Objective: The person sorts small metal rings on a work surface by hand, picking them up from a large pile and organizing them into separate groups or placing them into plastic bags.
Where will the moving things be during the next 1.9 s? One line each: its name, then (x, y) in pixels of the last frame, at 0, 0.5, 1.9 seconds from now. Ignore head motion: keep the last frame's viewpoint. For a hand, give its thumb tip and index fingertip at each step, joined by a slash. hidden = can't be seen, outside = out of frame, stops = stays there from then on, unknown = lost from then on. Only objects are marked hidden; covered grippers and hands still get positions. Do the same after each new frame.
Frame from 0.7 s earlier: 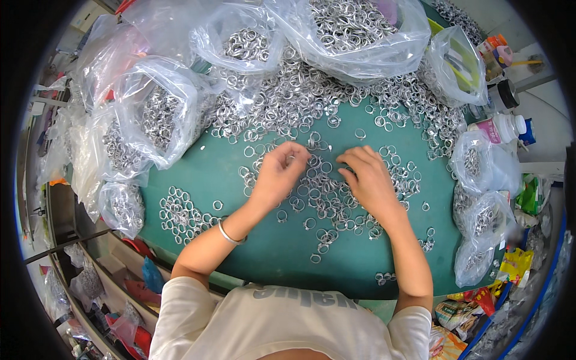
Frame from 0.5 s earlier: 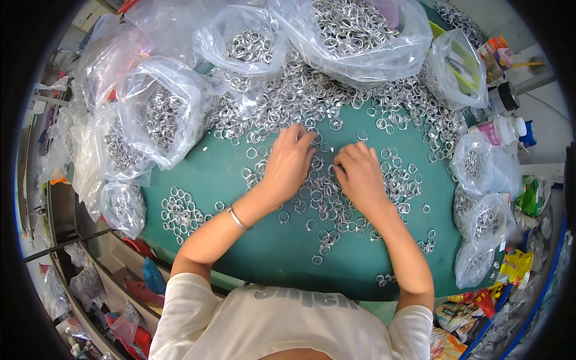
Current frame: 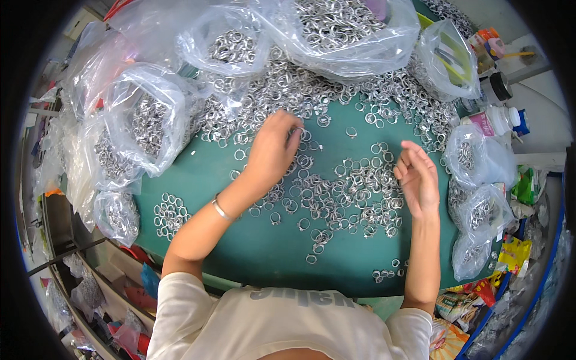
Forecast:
handful of small silver metal rings: (313, 186) (335, 204) (351, 215)
left hand: (298, 137)/(301, 131) (343, 191)/(356, 202) (364, 195)/(372, 209)
right hand: (407, 154)/(400, 140) (376, 175)/(377, 168) (398, 187)/(400, 170)

